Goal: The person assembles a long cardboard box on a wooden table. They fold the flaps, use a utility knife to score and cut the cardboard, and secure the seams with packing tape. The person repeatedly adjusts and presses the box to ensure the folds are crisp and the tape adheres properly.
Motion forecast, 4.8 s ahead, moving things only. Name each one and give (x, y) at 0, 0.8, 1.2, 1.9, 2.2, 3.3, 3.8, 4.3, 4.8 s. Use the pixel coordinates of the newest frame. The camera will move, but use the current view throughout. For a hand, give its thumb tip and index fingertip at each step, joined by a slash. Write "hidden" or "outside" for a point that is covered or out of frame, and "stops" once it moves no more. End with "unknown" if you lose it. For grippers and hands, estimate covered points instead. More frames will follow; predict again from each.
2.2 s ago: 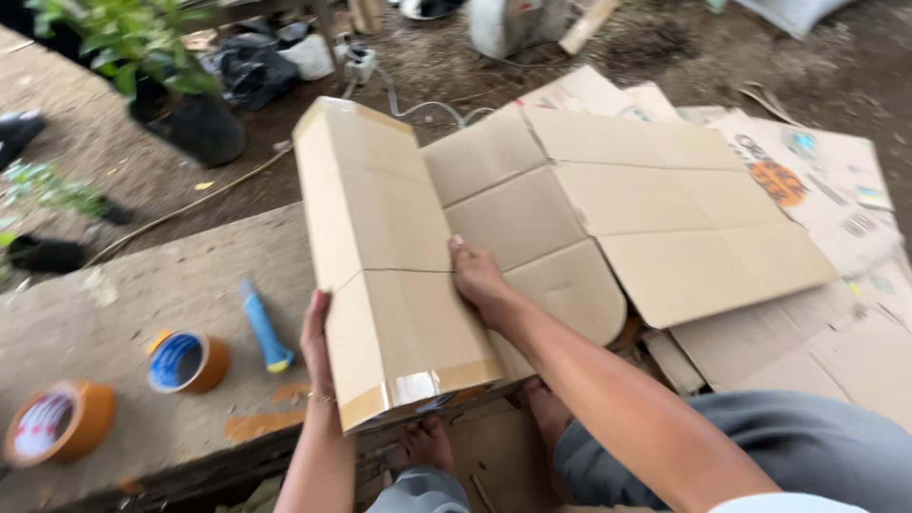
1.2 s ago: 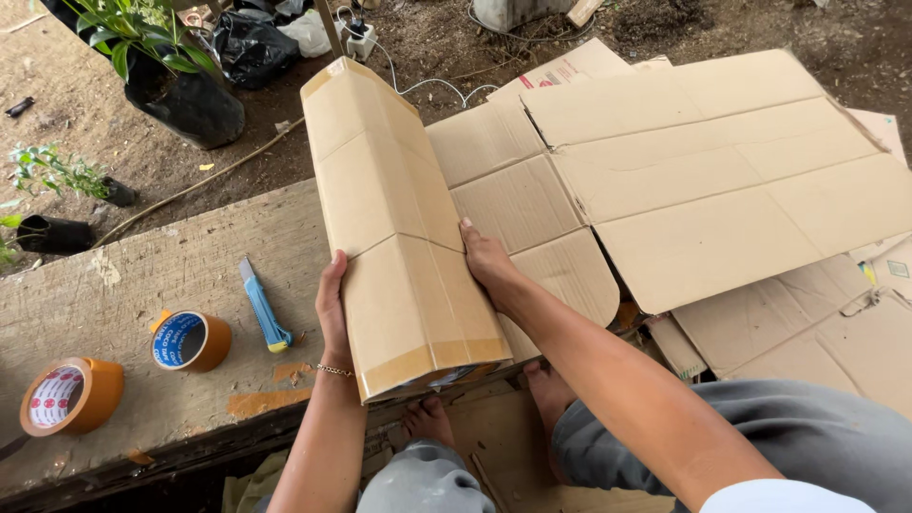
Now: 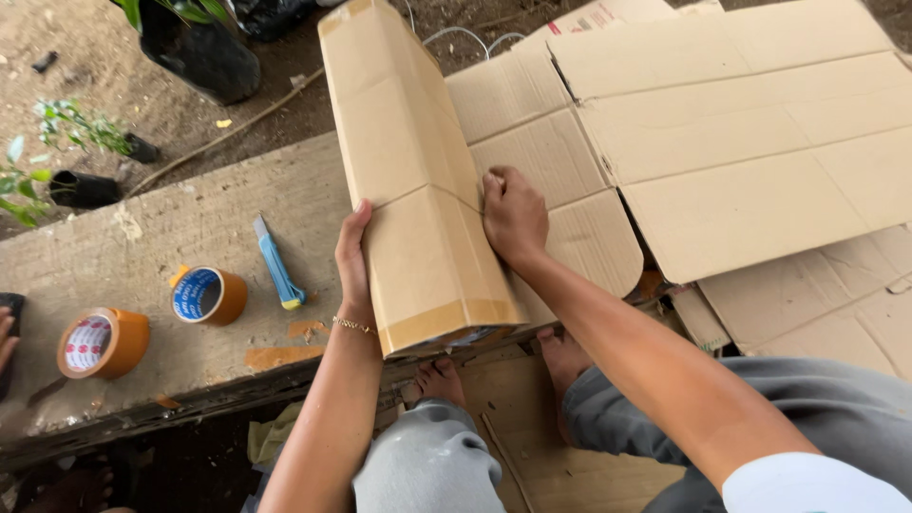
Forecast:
long cardboard box with attached flat panel: (418, 182) (457, 180) (454, 176) (495, 174) (486, 164) (463, 216) (452, 220) (456, 217) (526, 167)
left hand: (364, 201)/(403, 198) (432, 176)/(461, 186) (402, 187)/(462, 186) (444, 251)/(437, 217) (450, 187)/(448, 187) (375, 36)/(396, 70) (380, 42)/(408, 54) (392, 49)/(416, 62) (420, 21)/(400, 73)
right hand: (490, 177)/(495, 172) (509, 184)/(519, 185) (528, 195)/(500, 169) (575, 224)/(530, 230) (561, 207)/(530, 200) (421, 64)/(420, 52) (425, 59)/(417, 38) (433, 60)/(427, 50) (547, 266)/(542, 231)

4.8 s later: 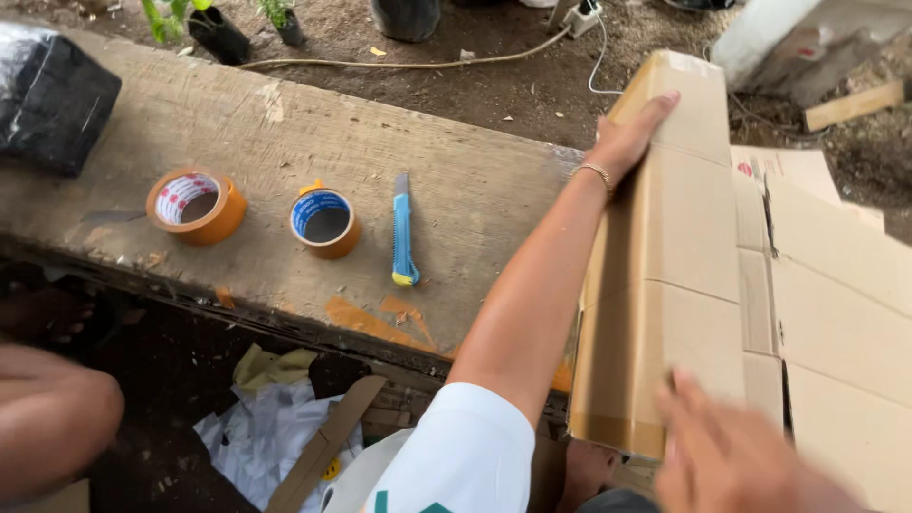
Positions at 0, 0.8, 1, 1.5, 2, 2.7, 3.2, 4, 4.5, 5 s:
long cardboard box with attached flat panel: (673, 278) (680, 292) (669, 297) (594, 264) (551, 264) (548, 274) (559, 268) (480, 276) (454, 269) (477, 263)
blue utility knife: (403, 232) (395, 239) (401, 316) outside (734, 266) (715, 217) (690, 199) (625, 200) (574, 184) (767, 254)
left hand: (679, 96)/(599, 118) (693, 94)/(593, 124) (679, 102)/(598, 135) (633, 95)/(633, 114) (608, 90)/(613, 110) (611, 99)/(598, 117) (616, 92)/(619, 110) (522, 94)/(525, 109) (491, 109)/(480, 112) (503, 105)/(516, 121)
right hand: (698, 413)/(706, 373) (387, 282)/(394, 274) (405, 319)/(410, 310) outside (699, 258)/(692, 259) (685, 213)/(685, 197) (662, 207)/(657, 197) (572, 210)/(580, 205) (539, 198)/(542, 194) (688, 272)/(715, 244)

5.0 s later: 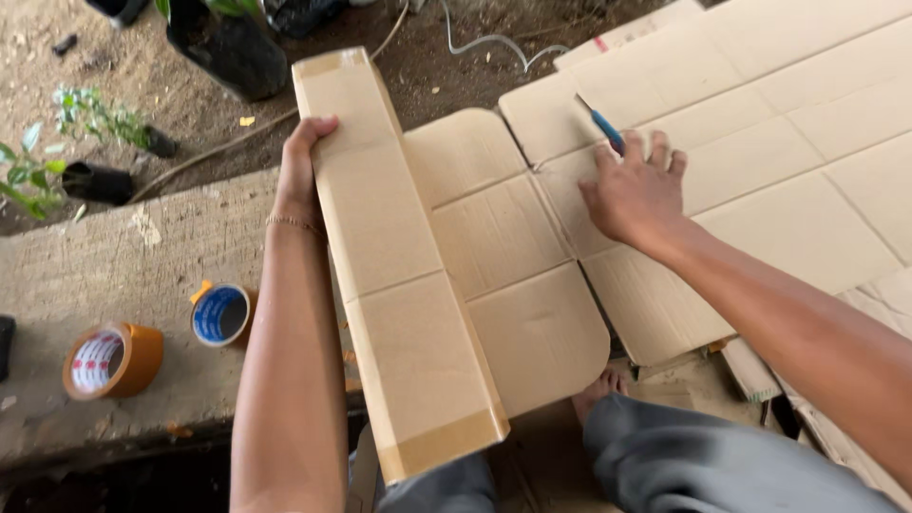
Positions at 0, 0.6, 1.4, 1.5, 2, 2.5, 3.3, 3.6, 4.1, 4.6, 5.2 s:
long cardboard box with attached flat panel: (395, 271) (403, 303) (393, 274) (390, 277) (413, 234) (400, 230) (393, 218) (393, 219) (376, 220) (375, 199) (376, 197)
left hand: (329, 122)/(360, 127) (328, 135)/(354, 142) (327, 86)/(376, 87) (323, 89)/(367, 86) (330, 78)/(374, 85) (351, 318)/(366, 254) (351, 310)/(392, 289) (349, 306)/(394, 285) (333, 308)/(352, 278) (372, 207)/(344, 226) (442, 233)/(391, 152)
right hand: (579, 180)/(593, 142) (399, 52)/(351, 93) (440, 58)/(426, 72) (432, 63)/(419, 88) (417, 268)/(437, 187) (454, 269)/(432, 205) (465, 275)/(444, 218) (463, 282)/(446, 222) (455, 283)/(439, 224) (441, 262)/(431, 213) (446, 289)/(440, 255)

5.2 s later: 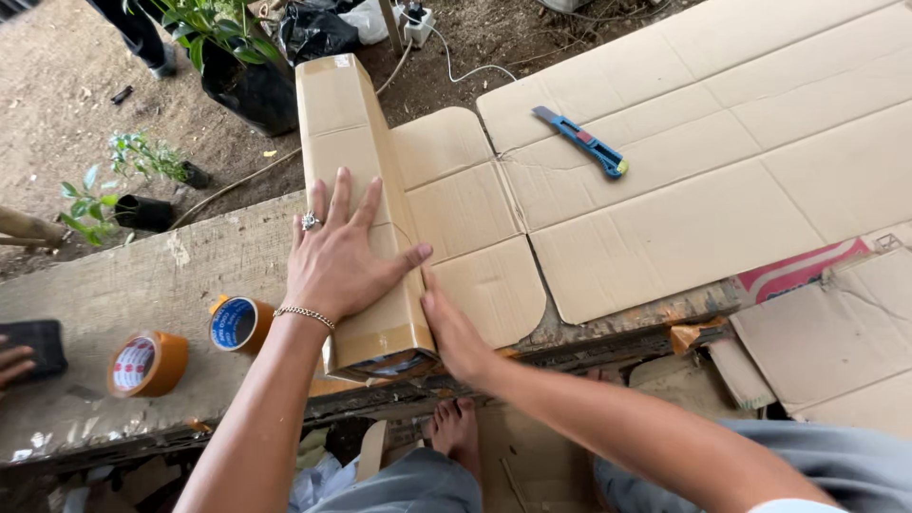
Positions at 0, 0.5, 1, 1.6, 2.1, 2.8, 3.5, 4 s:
long cardboard box with attached flat panel: (362, 221) (358, 219) (368, 245) (378, 236) (378, 195) (365, 209) (365, 213) (362, 217)
left hand: (418, 251)/(374, 181) (406, 267)/(380, 182) (410, 275)/(382, 182) (415, 275)/(386, 188) unknown
right hand: (428, 302)/(427, 271) (493, 382)/(486, 390) (381, 99)/(386, 122) (339, 83)/(329, 98) (368, 180)/(380, 180) (306, 232)/(308, 219) (329, 212)/(333, 184) (331, 213)/(335, 192)

